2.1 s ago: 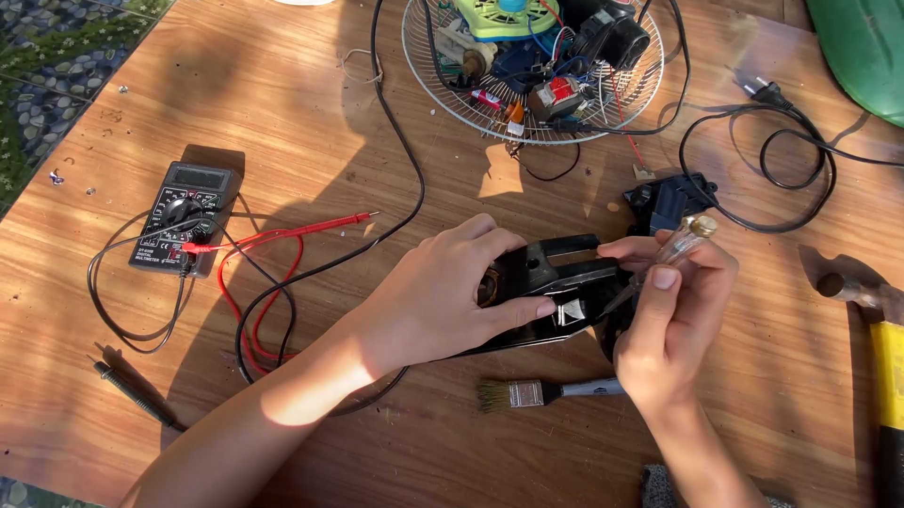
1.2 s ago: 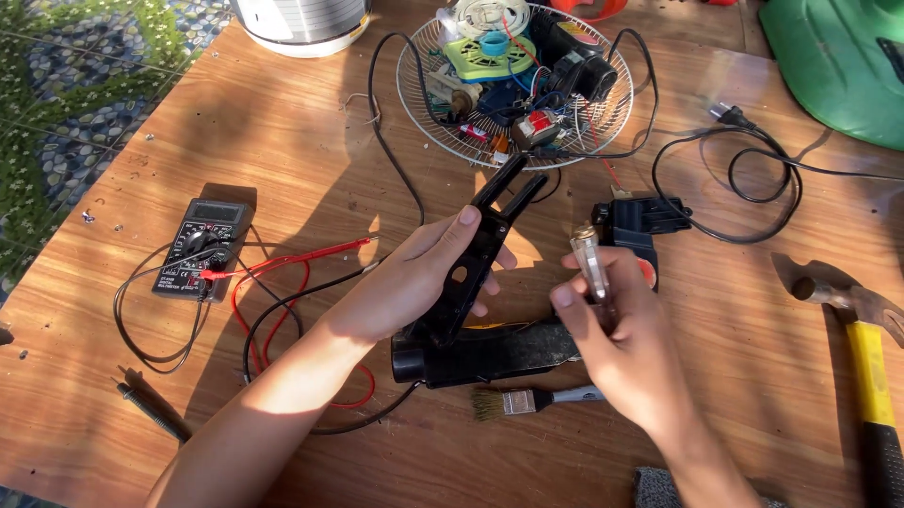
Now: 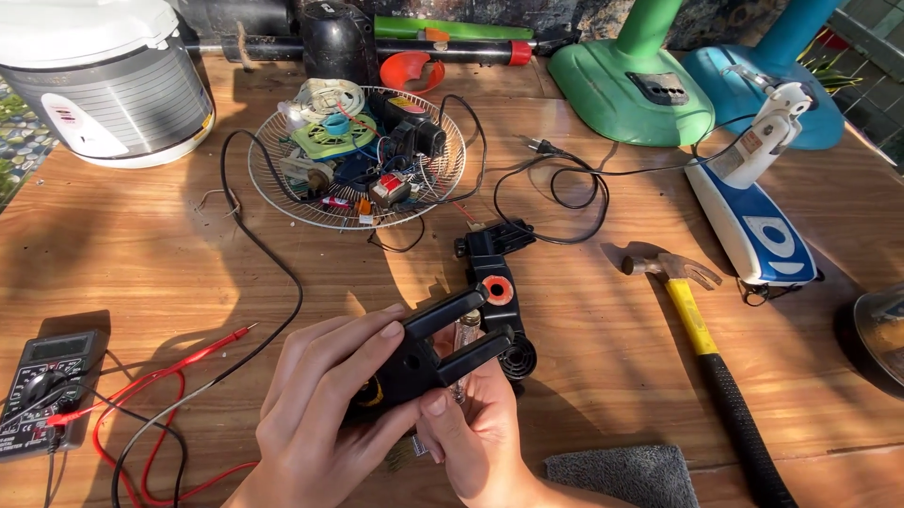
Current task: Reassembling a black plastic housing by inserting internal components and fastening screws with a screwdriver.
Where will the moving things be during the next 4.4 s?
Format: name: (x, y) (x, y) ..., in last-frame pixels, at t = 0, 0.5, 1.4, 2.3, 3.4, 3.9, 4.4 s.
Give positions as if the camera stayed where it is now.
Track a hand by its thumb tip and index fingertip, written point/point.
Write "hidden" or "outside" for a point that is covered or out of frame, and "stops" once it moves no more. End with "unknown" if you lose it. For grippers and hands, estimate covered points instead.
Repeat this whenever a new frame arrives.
black two-pronged cover plate: (412, 361) (435, 341) (627, 238) (457, 269) (541, 300) (597, 325) (502, 338)
clear-handled tester screwdriver: (465, 339) (477, 344) hidden (522, 244) (591, 263) (599, 282) (578, 268)
black hinged plastic housing with orange ring: (508, 339) (508, 339) (508, 339) (508, 339) (448, 358) (467, 362) (465, 362)
left hand: (436, 392)/(393, 335) (440, 380)/(411, 320) (383, 334)/(365, 274) outside (382, 357)/(382, 384) (413, 368)/(431, 346) (418, 353)/(398, 355)
right hand: (433, 394)/(421, 343) (452, 368)/(442, 317) (647, 209)/(654, 233) (495, 264)/(517, 255) (579, 275)/(596, 282) (581, 311)/(617, 301) (556, 270)/(579, 264)

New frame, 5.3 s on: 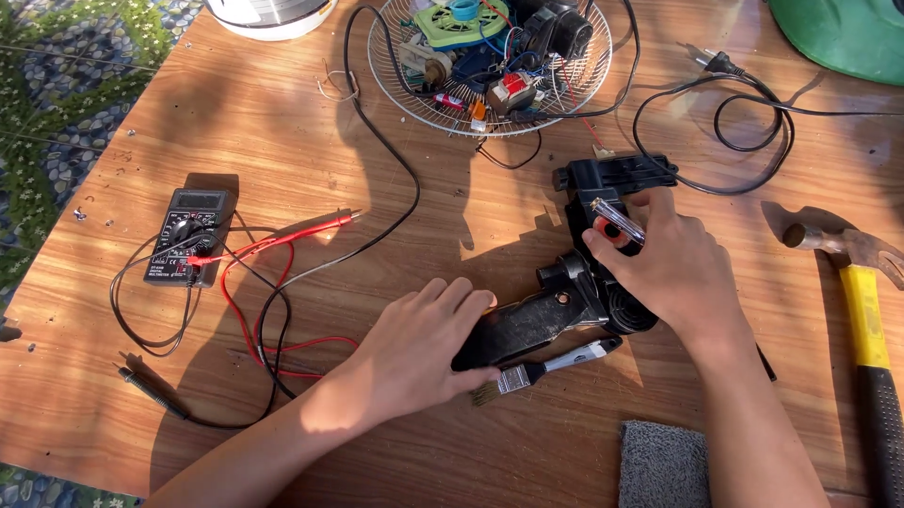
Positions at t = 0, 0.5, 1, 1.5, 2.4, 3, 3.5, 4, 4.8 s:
clear-handled tester screwdriver: (619, 222) (604, 230) (690, 169) (644, 320) (521, 326) (522, 324) (529, 334) (531, 334) (559, 349)
black hinged plastic housing with orange ring: (557, 303) (527, 267) (521, 259) (511, 261) (517, 258) (520, 257) (523, 260) (524, 259) (535, 276)
left hand: (498, 378)/(484, 310) (454, 302)/(434, 264) (416, 291)/(419, 266) (436, 287)/(419, 274) (444, 296)/(429, 268) (447, 296)/(432, 265) (453, 303)/(435, 267) (452, 301)/(437, 269) (334, 328)/(408, 230)
right hand: (588, 232)/(635, 213) (576, 245)/(602, 204) (692, 187)/(688, 187) (631, 315)/(650, 304) (528, 355)/(518, 332) (532, 354)/(521, 327) (523, 351)/(532, 324) (541, 369)/(547, 339) (555, 365)/(570, 346)

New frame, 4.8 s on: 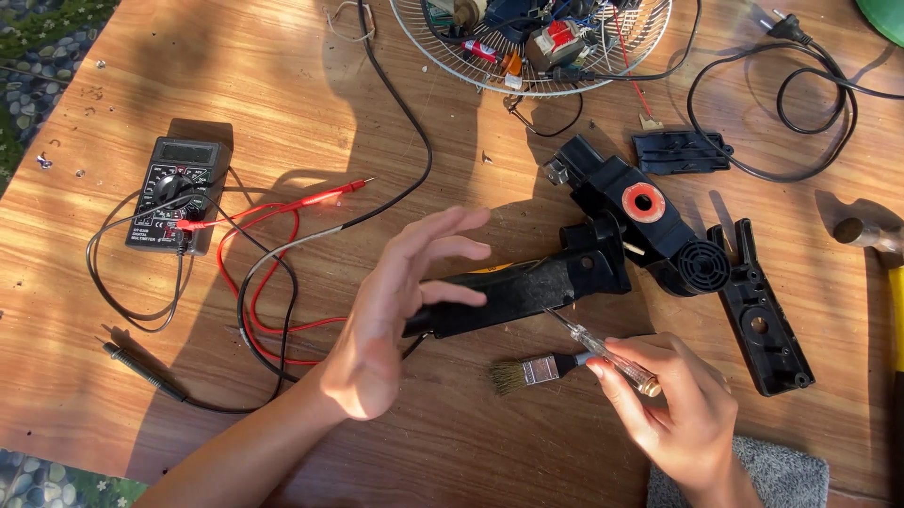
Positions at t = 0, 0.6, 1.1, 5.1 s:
clear-handled tester screwdriver: (600, 350) (573, 350) (581, 353) (575, 372)
left hand: (385, 354)/(456, 217) (430, 462)/(525, 288) outside unknown
right hand: (594, 366)/(615, 348) (575, 374)/(589, 355) (585, 371)/(590, 353) (589, 395)/(594, 377)

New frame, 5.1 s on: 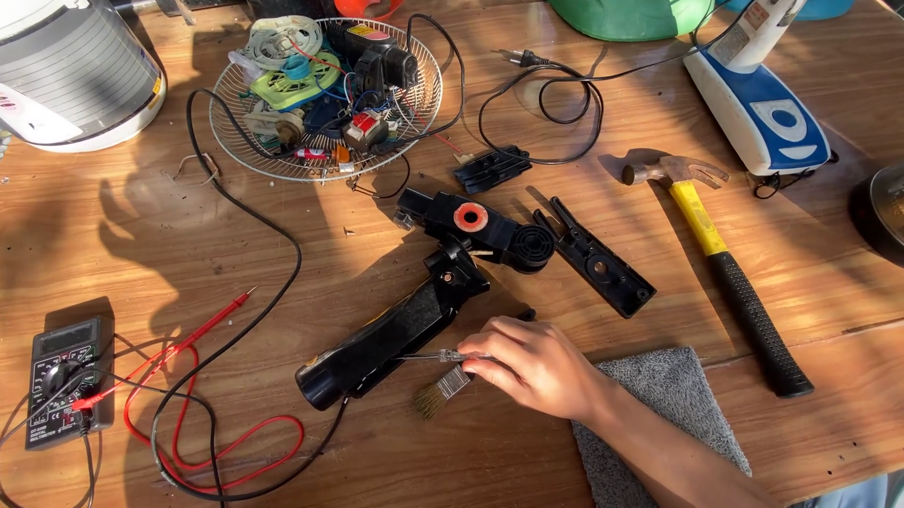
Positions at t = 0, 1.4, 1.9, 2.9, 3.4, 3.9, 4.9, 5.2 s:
clear-handled tester screwdriver: (452, 356) (448, 358) (448, 351) (474, 335) hidden hidden (481, 332) (469, 322)
right hand: (469, 368)/(468, 352) (466, 367)/(465, 355) (461, 362)/(460, 348) (478, 349)/(481, 329) unknown

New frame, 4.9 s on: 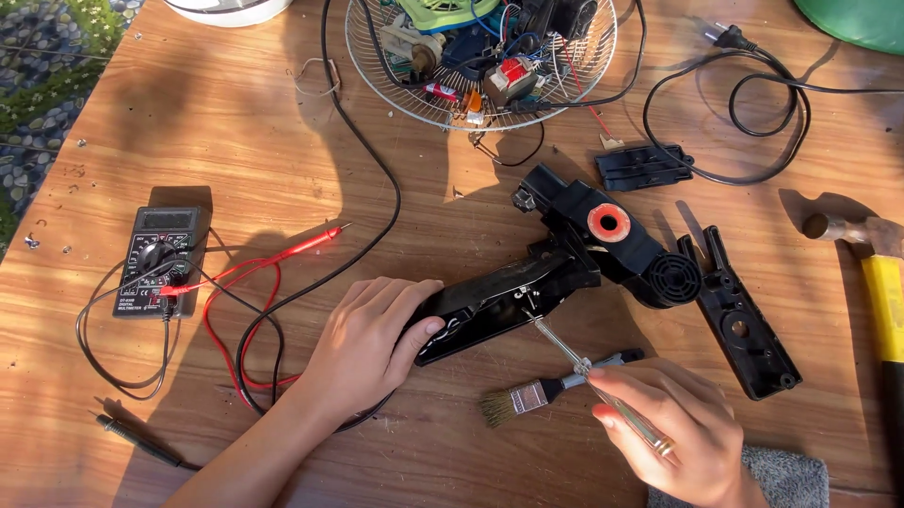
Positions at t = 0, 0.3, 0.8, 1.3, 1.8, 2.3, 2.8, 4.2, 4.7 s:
clear-handled tester screwdriver: (599, 381) (587, 363) (582, 373) (595, 357) (581, 356) (594, 361) (598, 356) (608, 370) (624, 387)
left hand: (435, 319)/(437, 291) (437, 319)/(439, 290) (448, 333)/(441, 294) stops
right hand: (601, 400)/(602, 377) (593, 382)/(586, 360) (570, 390)/(576, 368) (594, 363)/(603, 352) (579, 375)/(579, 360) (601, 399)/(623, 371) (605, 375)/(627, 373) (616, 389)/(627, 389) (625, 395)/(640, 385)

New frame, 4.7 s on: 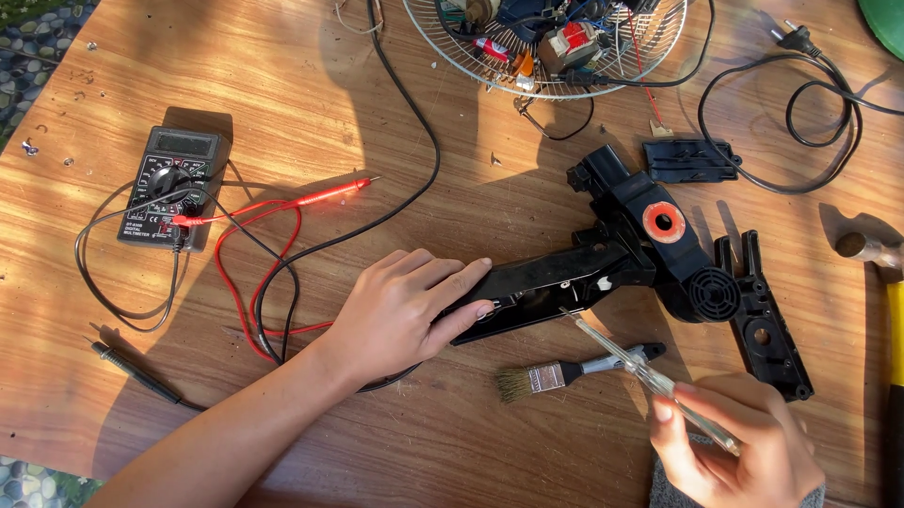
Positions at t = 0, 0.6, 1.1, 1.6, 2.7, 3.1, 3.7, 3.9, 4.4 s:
clear-handled tester screwdriver: (658, 384) (644, 375) (677, 399) (643, 408) (699, 369) (678, 368) (631, 353) (624, 356) (713, 398)
left hand: (487, 304)/(484, 265) (487, 304)/(488, 265) (490, 310)/(487, 267) (536, 413)/(519, 338) (452, 284)/(454, 230) outside (455, 474)/(513, 453) (478, 363)/(482, 269) (439, 266)/(447, 258)
right hand: (658, 391)/(675, 384) (654, 387)/(670, 386) (694, 426)/(721, 423) (675, 418)/(685, 405) (758, 374)/(741, 376) (718, 366)/(725, 362) (639, 376)/(658, 349) (637, 378)/(651, 352) (772, 397)/(753, 392)

